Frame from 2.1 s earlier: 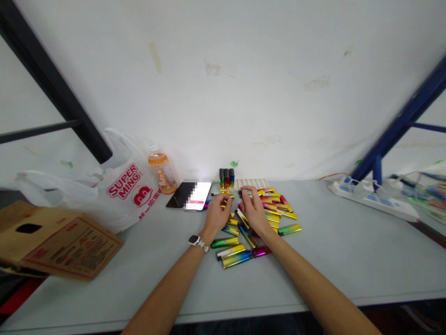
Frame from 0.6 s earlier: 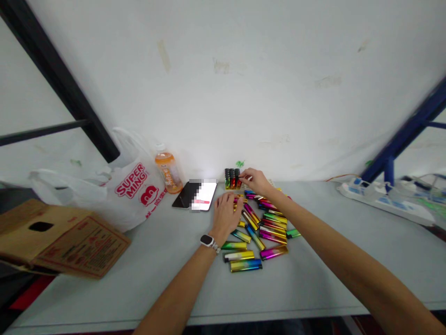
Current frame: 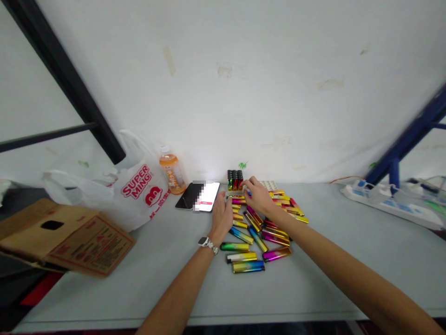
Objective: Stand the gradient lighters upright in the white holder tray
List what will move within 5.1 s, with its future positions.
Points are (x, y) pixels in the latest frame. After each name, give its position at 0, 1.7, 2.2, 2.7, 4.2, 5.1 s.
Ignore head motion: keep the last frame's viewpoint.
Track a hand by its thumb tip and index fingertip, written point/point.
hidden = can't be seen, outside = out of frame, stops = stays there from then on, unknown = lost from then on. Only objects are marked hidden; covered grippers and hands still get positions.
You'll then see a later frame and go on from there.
magenta-gold gradient lighter: hidden (262, 202) (257, 202) (259, 203) (254, 183) (246, 175)
left hand: (229, 198)/(227, 192) (232, 195)/(235, 195) (232, 195)/(236, 197) stops
right hand: (246, 190)/(240, 185) (260, 190)/(259, 207) (257, 190)/(252, 210) (256, 191)/(256, 210) (250, 182)/(251, 181) (246, 173)/(244, 171)

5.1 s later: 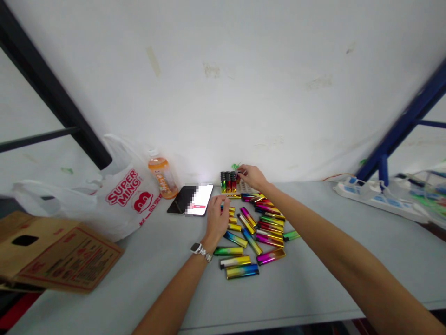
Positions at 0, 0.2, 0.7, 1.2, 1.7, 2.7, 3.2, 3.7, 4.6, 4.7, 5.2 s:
magenta-gold gradient lighter: (248, 216) (248, 216) (248, 216) (248, 216) (244, 211) (246, 200) (249, 205) (252, 210) stops
right hand: (239, 175)/(238, 172) (240, 174)/(238, 174) (240, 176)/(237, 173) (244, 189)/(242, 180) (244, 213)/(249, 210) (240, 203)/(241, 201) unknown

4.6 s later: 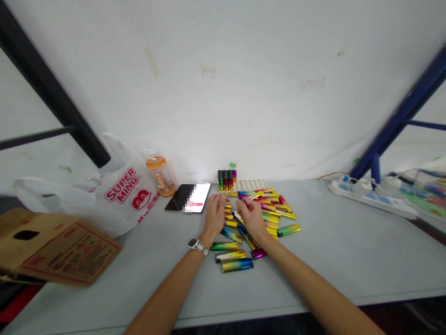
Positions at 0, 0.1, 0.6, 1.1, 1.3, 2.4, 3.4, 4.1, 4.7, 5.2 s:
magenta-gold gradient lighter: (247, 204) (247, 204) (247, 203) (242, 201) (239, 190) (234, 179) stops
left hand: (223, 196)/(229, 202) (223, 195)/(229, 202) (223, 196)/(229, 203) (223, 195)/(229, 202) (222, 196)/(229, 203) (222, 196)/(229, 204) (223, 196)/(230, 204) (229, 198)/(234, 205) (235, 200)/(238, 203) (238, 204)/(241, 210)
right hand: (236, 200)/(240, 212) (237, 200)/(239, 213) (238, 200)/(241, 212) (234, 200)/(233, 204) (239, 191)/(236, 186) (234, 174)/(233, 173) (241, 183)/(236, 172) (250, 199)/(247, 196) (242, 185)/(241, 185) (246, 192)/(245, 210)

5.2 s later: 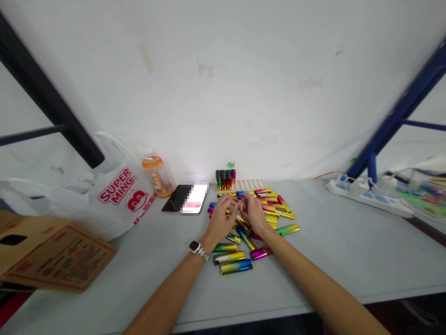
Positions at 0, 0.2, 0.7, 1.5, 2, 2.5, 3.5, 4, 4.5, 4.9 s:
pink-gold gradient lighter: (245, 203) (245, 203) (244, 204) (246, 201) (246, 201) (242, 195) (233, 178) stops
blue gradient lighter: hidden hidden hidden hidden hidden hidden (226, 208) (226, 208) (222, 206) (213, 204)
left hand: (237, 205)/(239, 211) (237, 205)/(239, 211) (237, 205)/(238, 211) (233, 203)/(235, 206) (234, 203)/(236, 206) (233, 203)/(236, 207) (232, 204)/(235, 208) (232, 204)/(235, 209) (227, 201)/(230, 205) (216, 199)/(218, 202)
right hand: (244, 192)/(244, 211) (244, 195)/(243, 210) (244, 195)/(242, 210) (238, 197)/(243, 209) (239, 200)/(242, 211) (237, 196)/(237, 197) (235, 179)/(233, 176) (234, 176)/(234, 173) (237, 182)/(233, 174) (233, 198)/(231, 194)

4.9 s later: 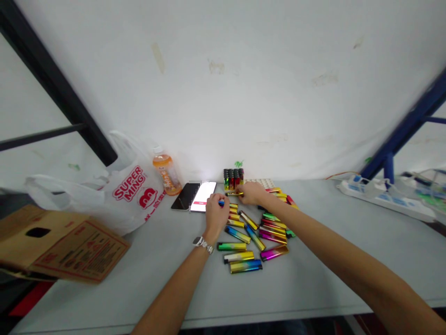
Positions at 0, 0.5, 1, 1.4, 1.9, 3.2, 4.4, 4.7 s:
gold gradient lighter: (236, 194) (245, 189) (255, 199) (258, 201) (257, 202) (256, 201) (241, 180) (242, 180)
blue gradient lighter: (222, 203) (226, 203) (231, 203) (238, 207) (238, 208) (237, 208) (236, 208) (230, 205)
left hand: (225, 198)/(227, 201) (229, 202)/(232, 202) (237, 199)/(238, 199) (245, 203)/(247, 206) (246, 204)/(247, 207) (245, 203)/(247, 207) (244, 204)/(246, 209) (237, 200)/(239, 203)
right hand: (241, 197)/(238, 192) (242, 189)/(245, 192) (253, 193)/(248, 199) (256, 191)/(254, 208) (256, 193)/(253, 208) (258, 187)/(245, 198) (242, 179)/(240, 176) (242, 177)/(241, 176)

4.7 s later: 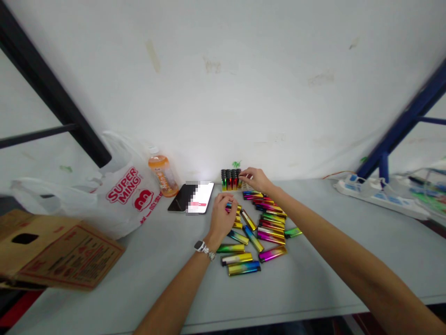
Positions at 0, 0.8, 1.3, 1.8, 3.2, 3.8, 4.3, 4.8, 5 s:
gold gradient lighter: (248, 221) (248, 221) (246, 217) (245, 197) (259, 200) (259, 199) (259, 199) (258, 198) (253, 196)
left hand: (235, 201)/(237, 204) (227, 196)/(230, 200) (226, 195)/(231, 201) (228, 196)/(231, 199) (232, 197)/(236, 203) stops
right hand: (240, 178)/(239, 177) (242, 182)/(239, 176) (245, 216)/(250, 215) (242, 196)/(247, 200) (253, 196)/(256, 206) (251, 195)/(257, 207) (252, 196)/(255, 206) (249, 196)/(251, 204) (248, 196)/(248, 194)

